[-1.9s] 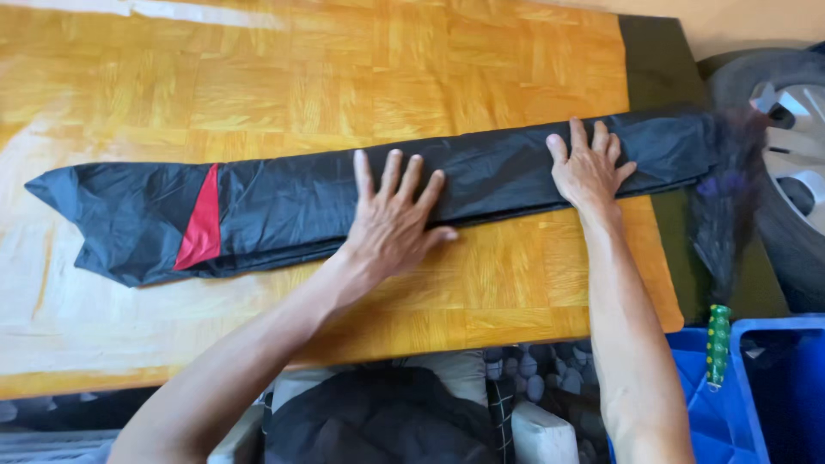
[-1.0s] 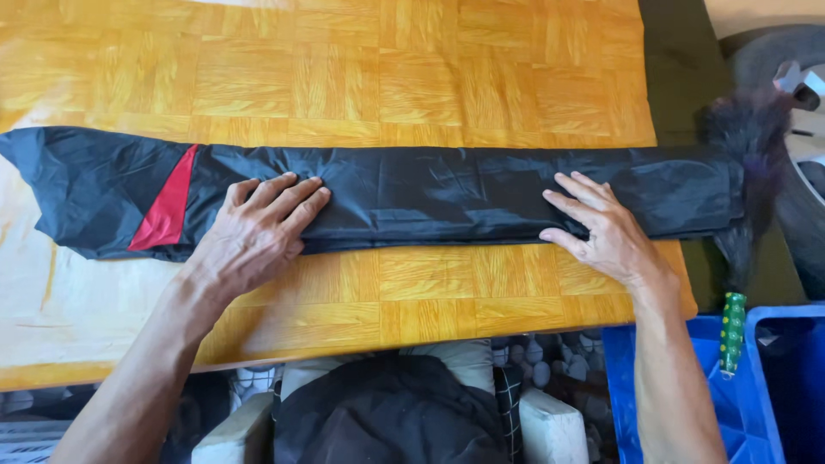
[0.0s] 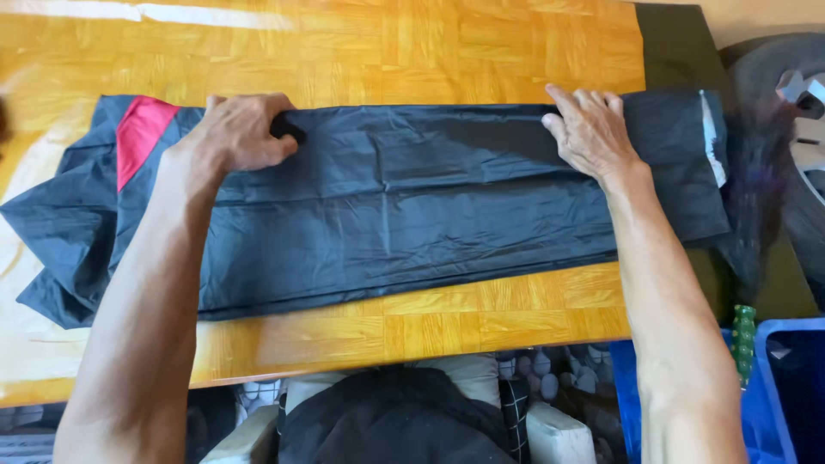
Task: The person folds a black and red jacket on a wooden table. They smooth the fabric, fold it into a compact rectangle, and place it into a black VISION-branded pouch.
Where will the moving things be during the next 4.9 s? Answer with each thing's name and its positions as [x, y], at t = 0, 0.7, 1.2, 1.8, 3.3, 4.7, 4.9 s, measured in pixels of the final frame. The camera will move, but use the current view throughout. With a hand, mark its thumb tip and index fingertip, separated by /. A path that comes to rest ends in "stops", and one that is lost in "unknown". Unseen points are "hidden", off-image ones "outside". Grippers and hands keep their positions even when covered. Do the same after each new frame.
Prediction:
black and red jacket: [387, 200] [391, 217] [385, 222] [389, 223] [368, 230] [364, 228] [356, 233]
feather duster with green handle: [754, 213] [754, 213] [766, 206] hidden [615, 216] [223, 200] [68, 283]
left hand: [288, 140]/[283, 127] [373, 233]/[355, 173] [380, 265]/[352, 200] [357, 255]/[317, 191] [292, 252]/[225, 207] [205, 279]/[112, 227] [214, 311]/[98, 231]
right hand: [548, 119]/[549, 87] [531, 202]/[553, 158] [733, 254]/[772, 233] unknown

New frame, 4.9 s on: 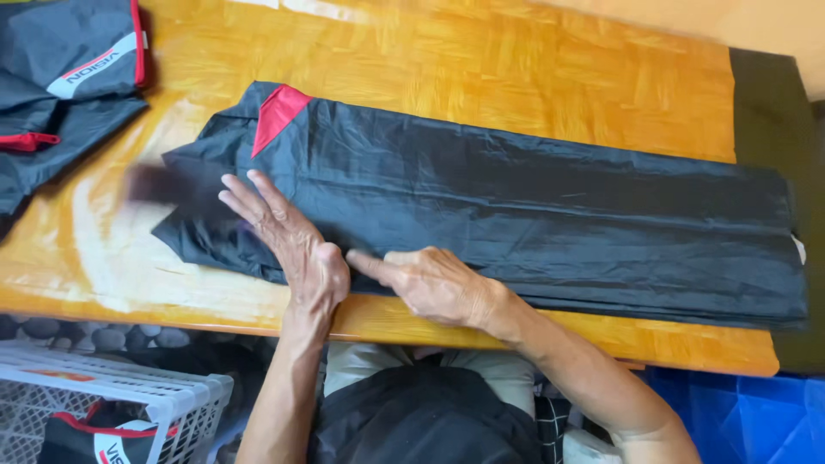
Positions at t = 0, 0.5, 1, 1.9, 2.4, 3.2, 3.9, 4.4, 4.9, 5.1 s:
black and red jacket: [470, 213] [458, 205] [459, 203] [465, 210] [456, 210] [451, 213] [460, 203] [462, 214] [455, 213] [472, 212]
feather duster with green handle: [239, 213] [275, 195] [253, 190] [226, 175] [391, 165] [496, 213] outside outside outside outside
left hand: [343, 260]/[252, 177] [355, 265]/[263, 176] [377, 221]/[306, 167] [377, 223]/[310, 178] [386, 220]/[329, 178] [387, 221]/[328, 176] [402, 223]/[339, 176] [403, 224]/[339, 179] [399, 234]/[356, 183] [399, 267]/[400, 237]
right hand: [391, 270]/[353, 241] [389, 254]/[353, 229] [412, 226]/[376, 214] [371, 176]/[327, 159] [489, 249]/[449, 211] [588, 337]/[559, 285] [824, 338]/[823, 298] outside [738, 267]/[767, 233] [654, 308]/[657, 275]

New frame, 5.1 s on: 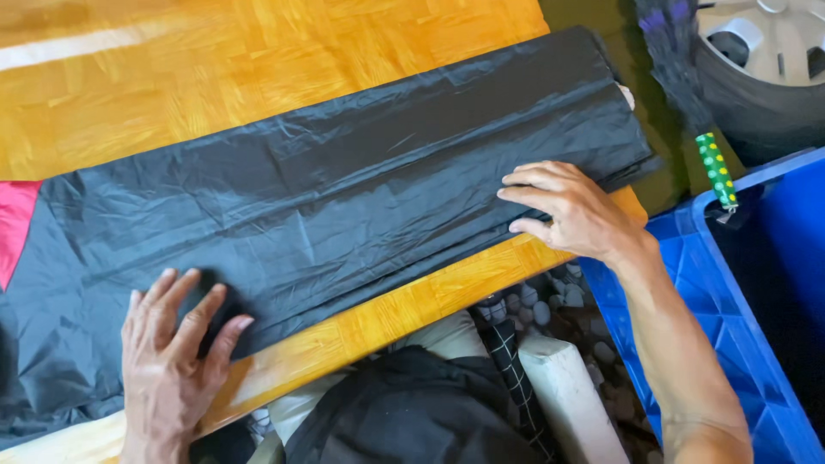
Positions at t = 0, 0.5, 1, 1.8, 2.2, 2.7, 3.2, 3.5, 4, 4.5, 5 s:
black and red jacket: [284, 226] [284, 223] [278, 225] [303, 214] [304, 212] [306, 214] [308, 214] [309, 214] [307, 218] [289, 221] [288, 221]
left hand: [240, 319]/[218, 291] [196, 344]/[203, 318] [91, 207]/[89, 168] [266, 198]/[246, 150] [269, 202]/[247, 151] [269, 203]/[248, 153] [271, 201]/[248, 150] [272, 202]/[250, 152] [272, 201]/[249, 152] [266, 200]/[244, 151] [234, 188]/[196, 148]
right hand: [514, 226]/[502, 193] [527, 193]/[511, 193] [453, 108]/[449, 78] [378, 148]/[379, 98] [474, 83]/[497, 51] [499, 61]/[533, 32] [418, 178]/[421, 140] [499, 121]/[518, 101] [524, 100]/[571, 83] [343, 118]/[351, 67] [244, 167]/[248, 108]

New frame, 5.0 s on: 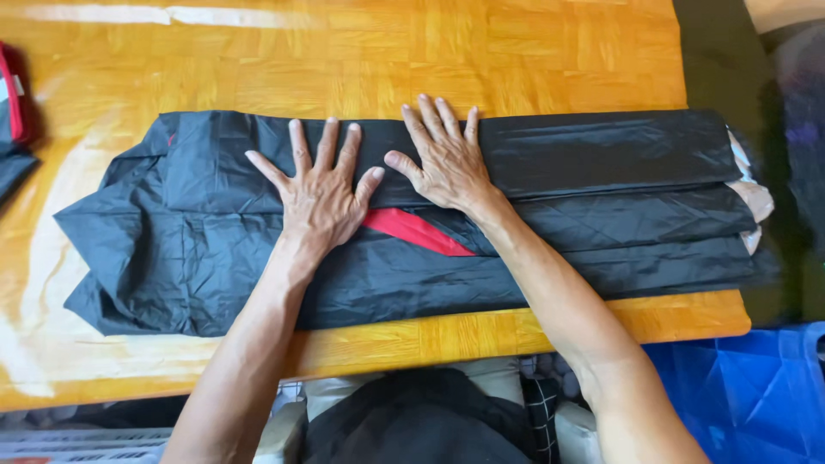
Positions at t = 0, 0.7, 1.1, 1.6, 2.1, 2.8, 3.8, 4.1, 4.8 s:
black and red jacket: [406, 217] [407, 217] [406, 216] [415, 217] [407, 220] [416, 219] [402, 221] [395, 217] [388, 225]
feather duster with green handle: [802, 148] [802, 148] [802, 148] [802, 148] [802, 148] [802, 148] [676, 86] [426, 199] [569, 140]
left hand: [379, 174]/[357, 130] [316, 160]/[247, 126] [288, 152]/[224, 123] [216, 145]/[129, 94] [373, 183]/[365, 138] [375, 186]/[368, 141] [374, 181]/[338, 131] [373, 185]/[340, 144] [352, 186]/[284, 111]
right hand: [387, 158]/[404, 109] [376, 184]/[405, 110] [375, 185]/[406, 110] [377, 185]/[407, 109] [384, 168]/[410, 99] [411, 198]/[425, 135] [684, 204]/[692, 156] [513, 288]/[473, 237] [613, 260]/[601, 204]

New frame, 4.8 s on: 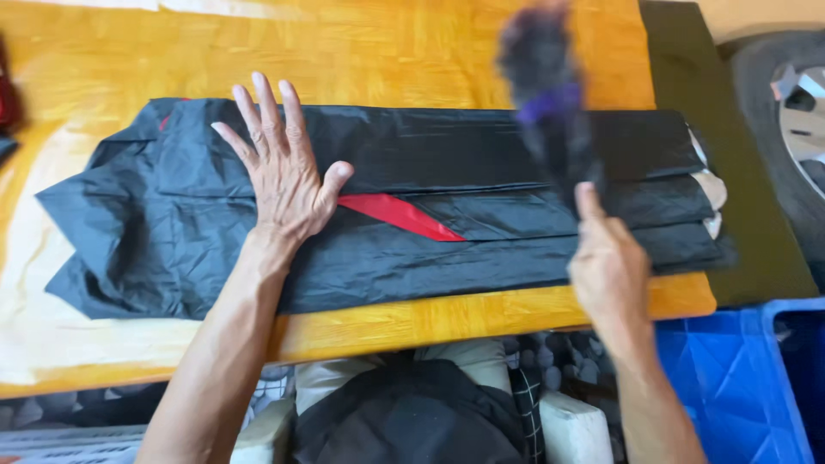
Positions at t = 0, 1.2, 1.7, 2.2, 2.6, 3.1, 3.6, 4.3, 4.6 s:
black and red jacket: [387, 206] [400, 208] [398, 212] [402, 203] [387, 206] [411, 207] stops
feather duster with green handle: [557, 129] [680, 186] [776, 293] [307, 348] [533, 266] [798, 184] [795, 181] [787, 198] [787, 198]
left hand: [353, 166]/[288, 92] [371, 185]/[353, 133] [370, 184]/[353, 133] [320, 88]/[353, 128] [369, 201]/[352, 140] [424, 236]/[432, 197] [431, 201]/[430, 196] [442, 232]/[442, 204] [439, 232]/[440, 203]
right hand: [597, 242]/[587, 189] [682, 312]/[684, 259] [752, 402]/[768, 357] [423, 396]/[376, 367] [642, 340]/[622, 303] [763, 259]/[786, 230] [767, 258]/[786, 232] [566, 210]/[561, 201] [533, 219]/[526, 207]

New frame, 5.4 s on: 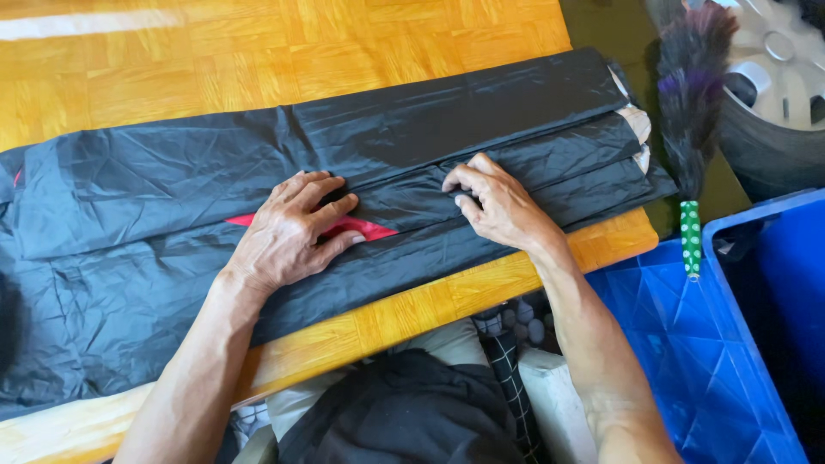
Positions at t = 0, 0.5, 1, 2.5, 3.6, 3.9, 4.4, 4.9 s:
black and red jacket: [322, 210] [322, 210] [321, 212] [296, 219] [294, 221] [297, 219] [305, 216] [307, 212]
feather duster with green handle: [691, 122] [691, 122] [691, 122] [685, 106] [415, 176] [571, 153] [597, 112] [595, 134]
left hand: [362, 235]/[355, 202] [362, 234]/[355, 201] [363, 240]/[355, 201] [327, 192]/[336, 175] [321, 190]/[329, 168] stops
right hand: [458, 200]/[448, 191] [461, 197]/[459, 186] [452, 187]/[461, 180] [635, 169]/[652, 158] [509, 286]/[483, 237] [618, 256]/[611, 221] [625, 242]/[626, 198] [626, 249]/[622, 198]

